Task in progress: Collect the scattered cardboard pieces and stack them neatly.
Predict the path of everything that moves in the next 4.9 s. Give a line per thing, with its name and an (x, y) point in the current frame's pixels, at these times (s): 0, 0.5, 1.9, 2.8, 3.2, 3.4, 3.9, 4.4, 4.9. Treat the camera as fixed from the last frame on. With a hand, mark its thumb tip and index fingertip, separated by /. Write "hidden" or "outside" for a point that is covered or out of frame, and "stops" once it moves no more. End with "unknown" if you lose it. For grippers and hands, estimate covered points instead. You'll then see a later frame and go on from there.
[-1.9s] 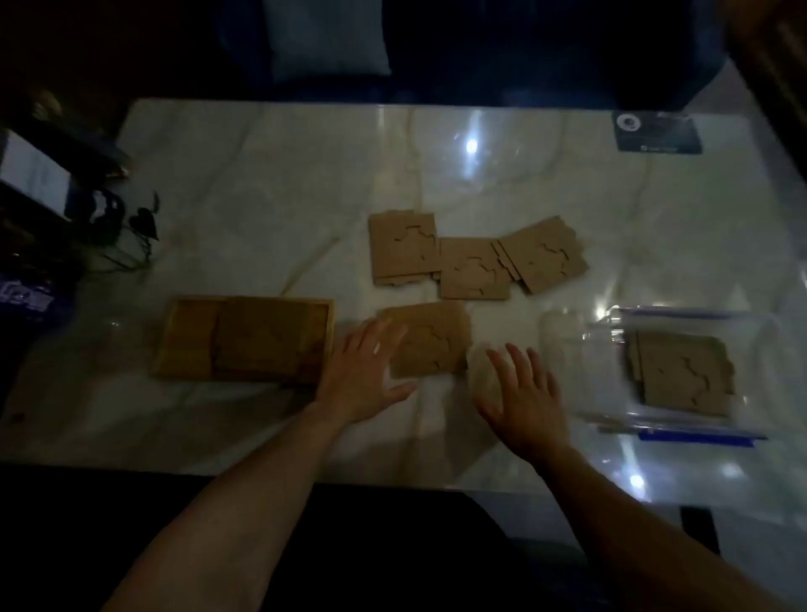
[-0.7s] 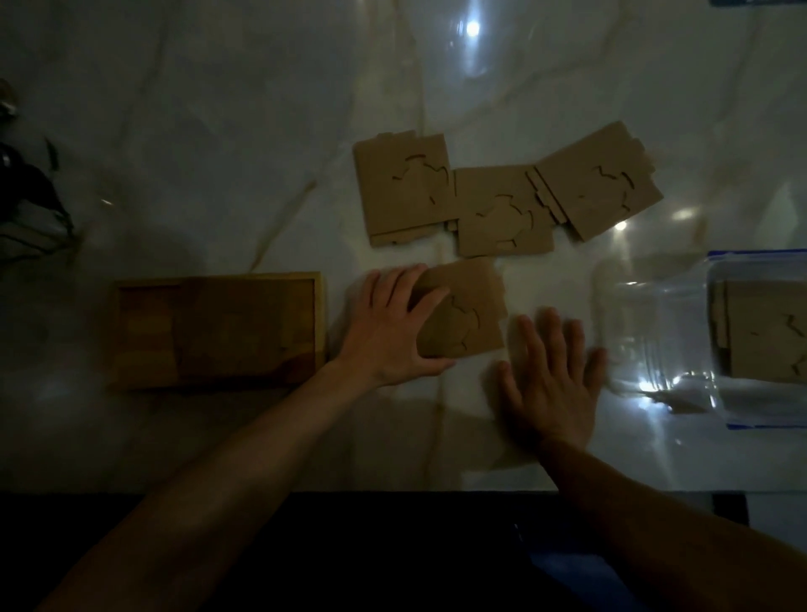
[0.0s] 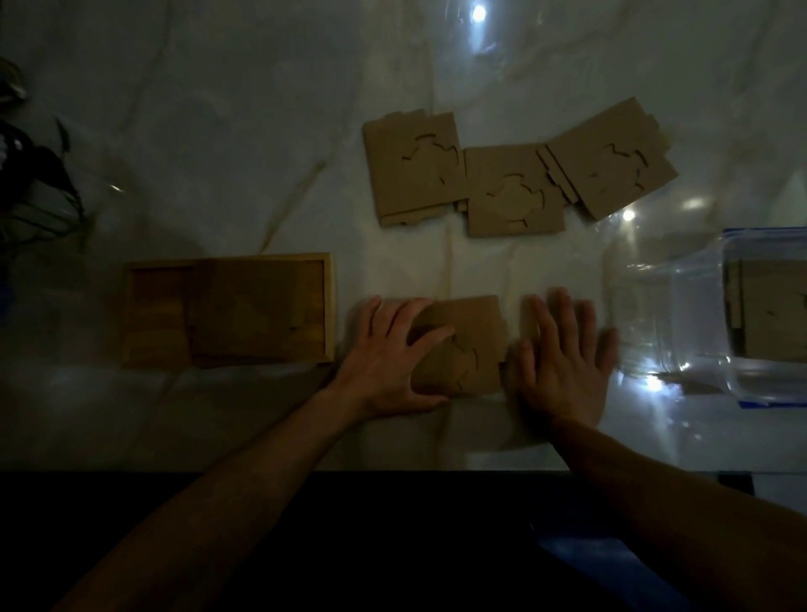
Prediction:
brown die-cut cardboard piece: (414, 167) (414, 167) (422, 180) (454, 345) stops
left hand: (445, 395)/(446, 323) (441, 242)/(404, 195) (471, 192)/(400, 143) (450, 403)/(474, 322) (445, 403)/(472, 327) (447, 403)/(471, 326) (472, 337)/(467, 263) (510, 236)/(515, 148) (509, 238)/(514, 161)

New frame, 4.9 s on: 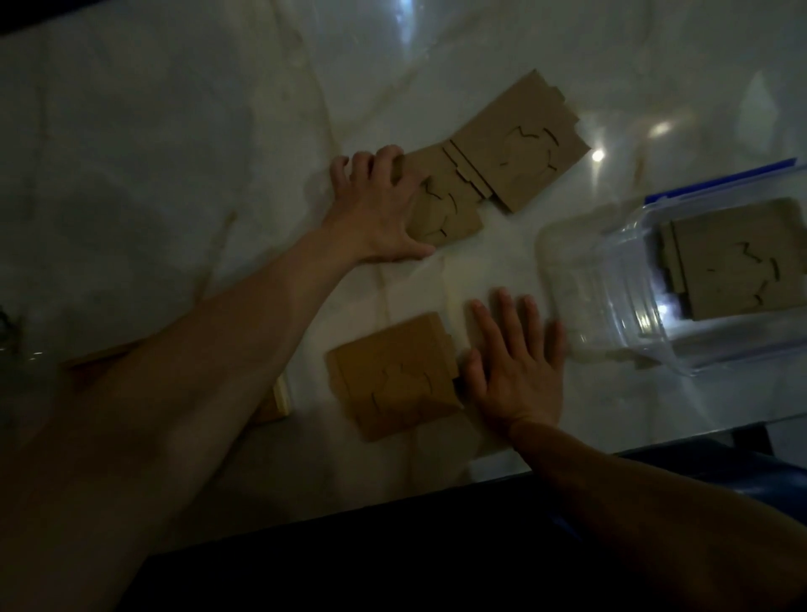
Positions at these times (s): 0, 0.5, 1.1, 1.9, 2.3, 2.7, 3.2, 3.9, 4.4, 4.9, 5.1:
brown die-cut cardboard piece: (426, 198) (396, 240) (401, 352) (407, 376) (407, 375) (405, 378) (405, 378) (405, 378) (405, 378) hidden hidden
brown die-cut cardboard piece: (518, 140) (518, 140) (518, 140) (518, 140) (518, 140) (518, 140) (518, 140) (518, 146) (465, 224) (406, 351) (409, 377)
left hand: (433, 251)/(422, 169) (412, 296)/(389, 220) (411, 406)/(392, 324) (411, 431)/(400, 350) (411, 431)/(402, 351) (410, 362)/(395, 307) (500, 223)/(476, 154) (525, 212)/(492, 136) (476, 284)/(442, 213) (408, 416)/(386, 336) (403, 448)/(386, 365)

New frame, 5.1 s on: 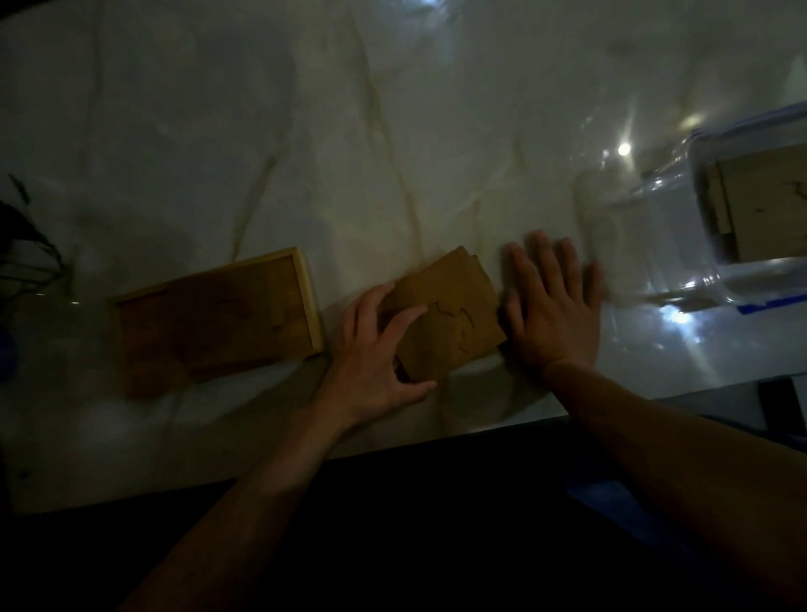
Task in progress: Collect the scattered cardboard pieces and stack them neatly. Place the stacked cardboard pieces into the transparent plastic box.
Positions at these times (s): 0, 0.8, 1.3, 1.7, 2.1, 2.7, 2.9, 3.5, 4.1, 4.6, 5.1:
brown die-cut cardboard piece: (443, 315) (444, 317) (434, 319) (437, 318) (441, 317) (465, 315) (471, 295) (476, 305) (477, 312) (479, 317) (473, 321)
left hand: (436, 382)/(421, 302) (427, 384)/(429, 303) (392, 351)/(355, 313) (410, 331)/(365, 319) (414, 324)/(379, 323) (417, 333)/(390, 317) (420, 323)/(391, 300) (440, 329)/(422, 316) (438, 335)/(431, 308) (441, 341)/(431, 318) (450, 342)/(434, 317)
right hand: (509, 291)/(517, 244) (511, 292)/(519, 245) (510, 293)/(515, 246) (497, 302)/(494, 278) (486, 300)/(482, 286) (502, 311)/(510, 277) (522, 297)/(524, 268) (510, 321)/(514, 296) (517, 321)/(519, 301) (515, 326)/(519, 302) (510, 336)/(497, 302)

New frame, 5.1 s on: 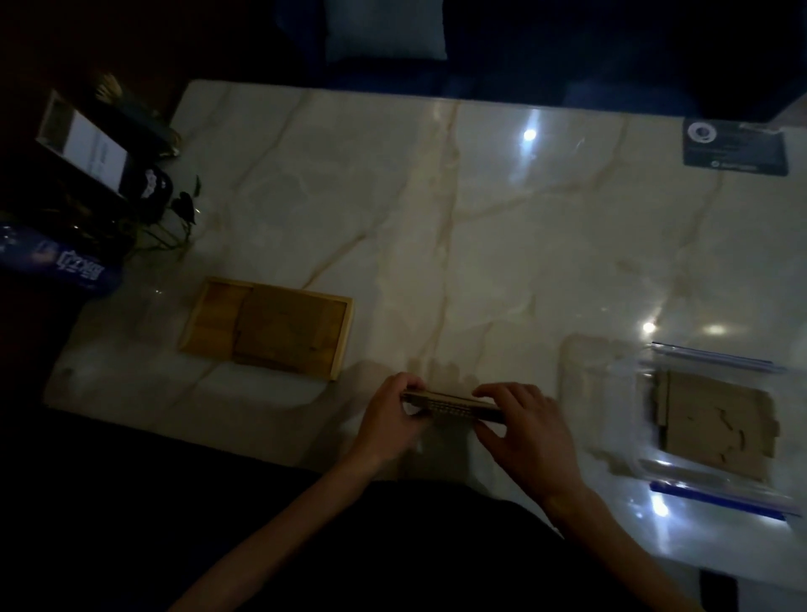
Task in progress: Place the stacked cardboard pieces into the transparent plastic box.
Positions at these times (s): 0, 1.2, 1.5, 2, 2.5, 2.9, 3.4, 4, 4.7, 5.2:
brown die-cut cardboard piece: (454, 405) (448, 398) (455, 399) (481, 398) (475, 398) (469, 402) (441, 452) (528, 458) (767, 448) (734, 423)
left hand: (431, 414)/(428, 390) (430, 420)/(404, 362) (453, 406)/(462, 356) (452, 401)/(462, 376) (447, 405)/(455, 380) (432, 408)/(447, 386) (399, 441)/(416, 421) (486, 443)/(490, 423) (696, 429)/(691, 396) (687, 403)/(672, 380)
right hand: (475, 426)/(475, 398) (452, 406)/(461, 390) (459, 406)/(470, 393) (543, 448)/(590, 394) (536, 425)/(593, 398) (480, 421)/(497, 383) (453, 464)/(462, 449) (551, 474)/(560, 457) (802, 455)/(794, 437) (768, 432)/(774, 416)

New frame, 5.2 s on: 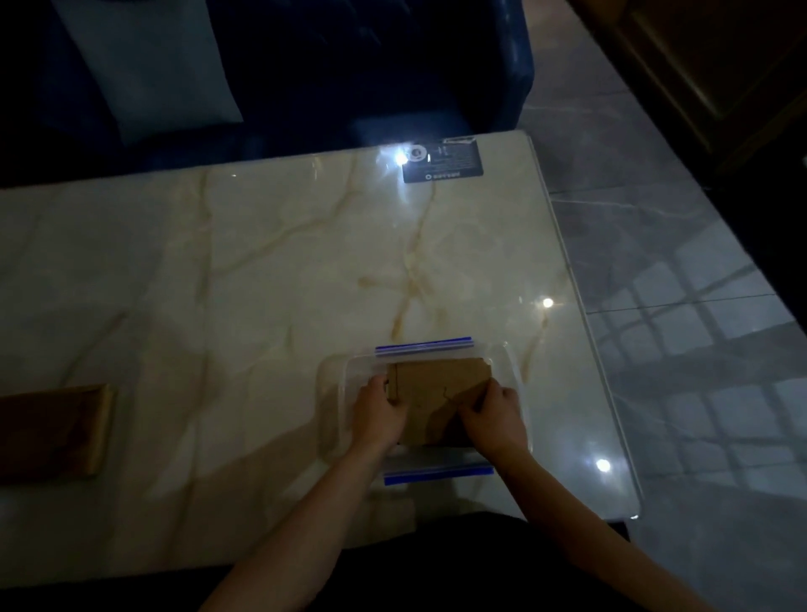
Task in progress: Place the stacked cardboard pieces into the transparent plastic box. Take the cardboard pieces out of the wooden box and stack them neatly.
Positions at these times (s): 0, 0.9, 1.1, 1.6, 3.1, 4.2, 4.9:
stack of brown cardboard pieces: (38, 435) (38, 435) (38, 435) (38, 435) (41, 436) (118, 456) (230, 458)
left hand: (407, 394)/(399, 376) (409, 410)/(405, 394) (407, 416)/(400, 397) (372, 431)/(372, 417) outside (59, 462)/(50, 436) (190, 475)/(175, 454)
right hand: (460, 401)/(477, 384) (464, 398)/(461, 396) (459, 403)/(458, 401) (433, 433)/(423, 413) (29, 448)/(62, 425) (88, 465)/(118, 441) (230, 479)/(224, 460)

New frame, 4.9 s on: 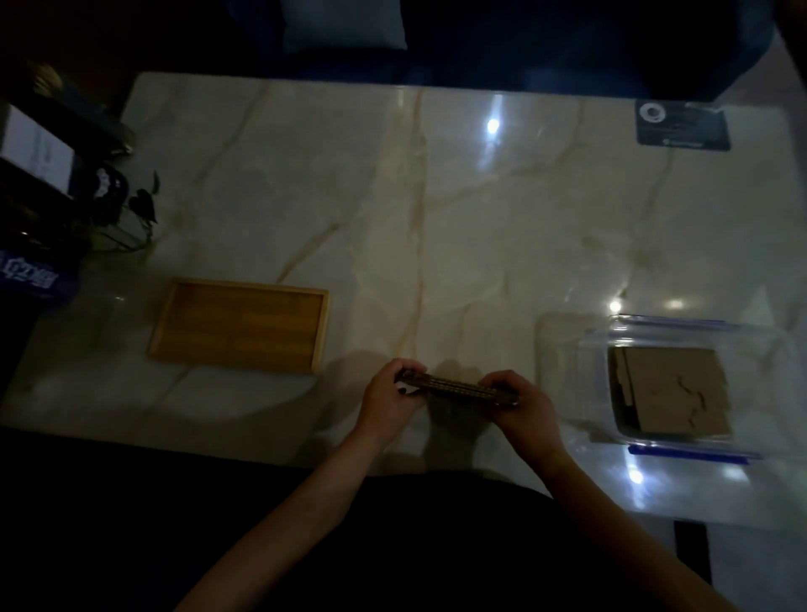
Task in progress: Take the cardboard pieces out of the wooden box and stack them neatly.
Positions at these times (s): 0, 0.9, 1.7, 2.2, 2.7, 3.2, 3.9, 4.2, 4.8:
stack of brown cardboard pieces: (459, 389) (473, 383) (457, 389) (460, 391) (461, 390) (466, 383) (481, 369) (482, 368) (474, 370)
left hand: (428, 397)/(426, 373) (451, 393)/(434, 355) (431, 399)/(413, 359) (433, 421)/(422, 364) (454, 415)/(429, 364) (453, 391)/(454, 374) (453, 378)/(449, 365) (454, 378)/(448, 363) (442, 384)/(440, 362)
right hand: (477, 409)/(480, 390) (485, 402)/(495, 373) (459, 397)/(461, 380) (463, 399)/(466, 385) (465, 397)/(469, 387) (469, 386)/(478, 380) (525, 402)/(571, 354) (526, 391)/(587, 354) (488, 402)/(513, 349)

